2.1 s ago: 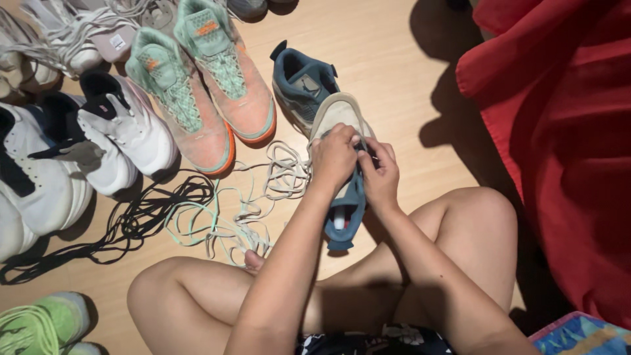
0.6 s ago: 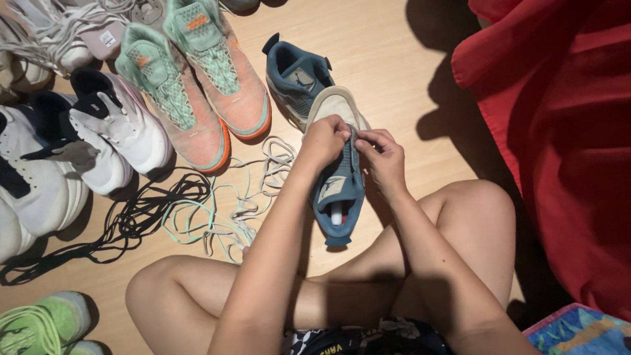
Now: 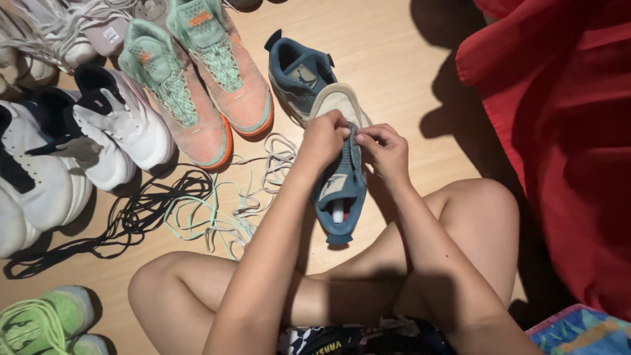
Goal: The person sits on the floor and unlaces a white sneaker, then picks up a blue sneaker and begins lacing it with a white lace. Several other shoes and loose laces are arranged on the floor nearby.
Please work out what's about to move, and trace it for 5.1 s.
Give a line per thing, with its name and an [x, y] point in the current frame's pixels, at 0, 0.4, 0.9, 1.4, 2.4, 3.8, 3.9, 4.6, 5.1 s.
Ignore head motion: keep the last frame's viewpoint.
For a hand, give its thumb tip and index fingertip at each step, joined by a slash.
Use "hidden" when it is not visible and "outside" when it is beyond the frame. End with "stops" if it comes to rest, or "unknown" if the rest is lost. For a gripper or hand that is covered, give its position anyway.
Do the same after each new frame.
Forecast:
white shoelace: [280, 163] [282, 164] [281, 163] [282, 162] [363, 137] [330, 150] [328, 151] [333, 147] [340, 149]
left hand: [346, 131]/[343, 127] [346, 131]/[342, 122] [351, 133]/[351, 131] [349, 134]/[347, 133] [351, 134]/[349, 135] [308, 147]/[305, 139] [292, 144]/[291, 140] [303, 145]/[304, 131] [240, 144]/[242, 142]
right hand: [359, 139]/[360, 134] [359, 142]/[360, 136] [392, 122]/[390, 123] [414, 119]/[418, 109] [371, 134]/[373, 138] [366, 140]/[367, 142] [374, 142]/[375, 141] [367, 142]/[368, 137] [457, 142]/[458, 141]

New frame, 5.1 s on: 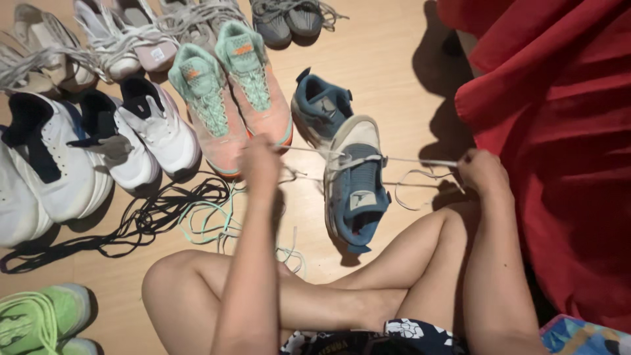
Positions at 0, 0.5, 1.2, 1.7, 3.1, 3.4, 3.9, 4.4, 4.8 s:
blue and cream sneaker: [355, 182] [353, 183] [355, 183] [359, 186] [354, 183] [358, 189] [363, 206] stops
white shoelace: [357, 160] [357, 159] [360, 158] [376, 155] [361, 158] [387, 153] [386, 173] [361, 175] [359, 171]
left hand: [269, 147]/[270, 145] [331, 158]/[332, 151] [308, 149]/[310, 140] [373, 157]/[373, 153] [348, 139]/[343, 150] [387, 133]/[379, 142] [381, 145]/[371, 159] [357, 131]/[355, 148] [347, 128]/[356, 141]
right hand: [459, 162]/[459, 161] [383, 162]/[382, 164] [396, 158]/[396, 151] [383, 153]/[379, 162] [394, 145]/[388, 155] [391, 133]/[384, 147] [386, 149]/[382, 165] [375, 164]/[368, 161] [360, 156]/[361, 142]

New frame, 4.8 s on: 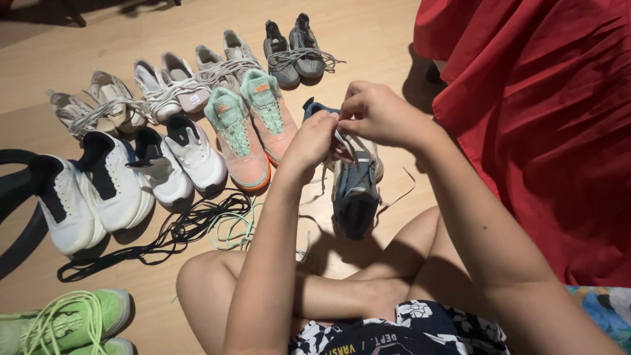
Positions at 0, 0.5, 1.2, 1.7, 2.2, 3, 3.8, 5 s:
white shoelace: [345, 144] [343, 146] [345, 146] [342, 138] [334, 135] [325, 136] [330, 163] [362, 179]
left hand: [334, 115]/[342, 126] [334, 128]/[340, 139] [342, 136]/[333, 139] [316, 154]/[320, 169] [268, 165]/[273, 178] [196, 170]/[198, 179] [336, 145]/[337, 132] [345, 152]/[343, 155]
right hand: [341, 126]/[342, 118] [338, 134]/[330, 129] [346, 133]/[349, 140] [363, 114]/[362, 121] [398, 103]/[398, 109] [444, 99]/[445, 104] [330, 141]/[325, 145] [376, 150]/[374, 159]

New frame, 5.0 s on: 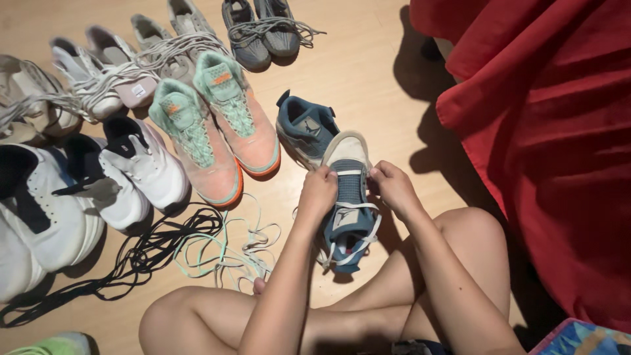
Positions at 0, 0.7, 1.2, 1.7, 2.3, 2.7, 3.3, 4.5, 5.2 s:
blue and cream sneaker: [348, 201] [346, 205] [348, 244] [348, 244] [348, 244] [348, 244] [348, 244] [348, 244] [346, 203]
white shoelace: [355, 205] [351, 203] [345, 187] [347, 193] [354, 184] [352, 185] [336, 195] [327, 201] [348, 203]
left hand: [333, 173]/[331, 173] [325, 173]/[328, 180] [269, 175]/[267, 183] [317, 197]/[312, 176] [306, 172]/[314, 166] [285, 175]/[295, 171] [328, 180]/[330, 169] [366, 238]/[384, 224] [331, 174]/[329, 177]
right hand: [371, 170]/[368, 181] [368, 173]/[364, 181] [405, 157]/[400, 168] [372, 182]/[368, 197] [429, 195]/[426, 210] [451, 182]/[448, 198] [346, 203]/[343, 195] [384, 171]/[388, 191] [361, 175]/[369, 177]

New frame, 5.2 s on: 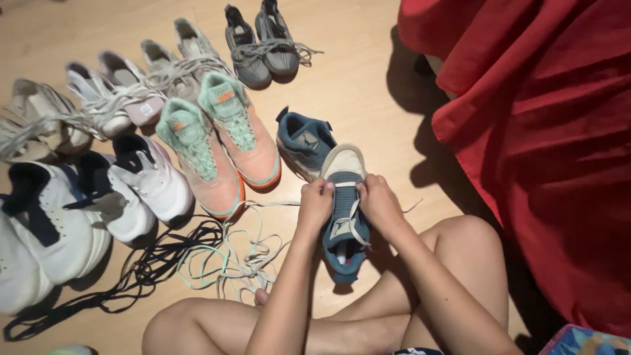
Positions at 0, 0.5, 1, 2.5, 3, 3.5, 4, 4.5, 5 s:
blue and cream sneaker: [344, 210] [347, 218] [348, 233] [345, 221] stops
white shoelace: [347, 212] [347, 203] [345, 215] [361, 184] [343, 202] [334, 201] [320, 202] [308, 208] [282, 211]
left hand: [330, 184]/[328, 188] [339, 211]/[339, 212] [348, 228]/[346, 227] [352, 188]/[353, 178] [314, 191]/[310, 186] [319, 198]/[308, 189] [303, 190]/[304, 180] [254, 185]/[254, 176] [247, 195]/[249, 183]
right hand: [359, 185]/[366, 187] [367, 210]/[365, 213] [372, 218]/[367, 221] [373, 183]/[372, 189] [399, 222]/[403, 218] [372, 199]/[368, 189] [336, 215]/[336, 215] [330, 261]/[321, 267] [324, 169]/[314, 180]

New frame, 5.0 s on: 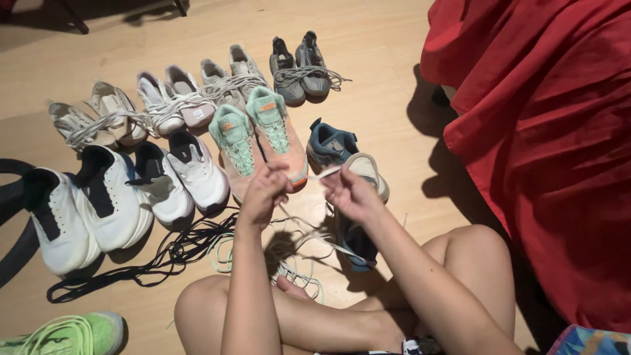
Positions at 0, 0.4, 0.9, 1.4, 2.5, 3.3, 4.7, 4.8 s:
white shoelace: [309, 197] [317, 193] [327, 201] [342, 192] [345, 185] [355, 177] stops
left hand: [282, 178]/[284, 169] [277, 209]/[277, 216] [282, 190]/[279, 188] [330, 194]/[331, 200] [337, 203]/[341, 208] [358, 165]/[363, 170] [265, 216]/[273, 217] [271, 210]/[280, 210]
right hand: [346, 166]/[338, 174] [364, 153]/[360, 152] [356, 157]/[344, 156] [314, 220]/[309, 225] [361, 161]/[359, 163] [361, 145]/[358, 146] [436, 141]/[438, 144] [430, 145]/[431, 148]

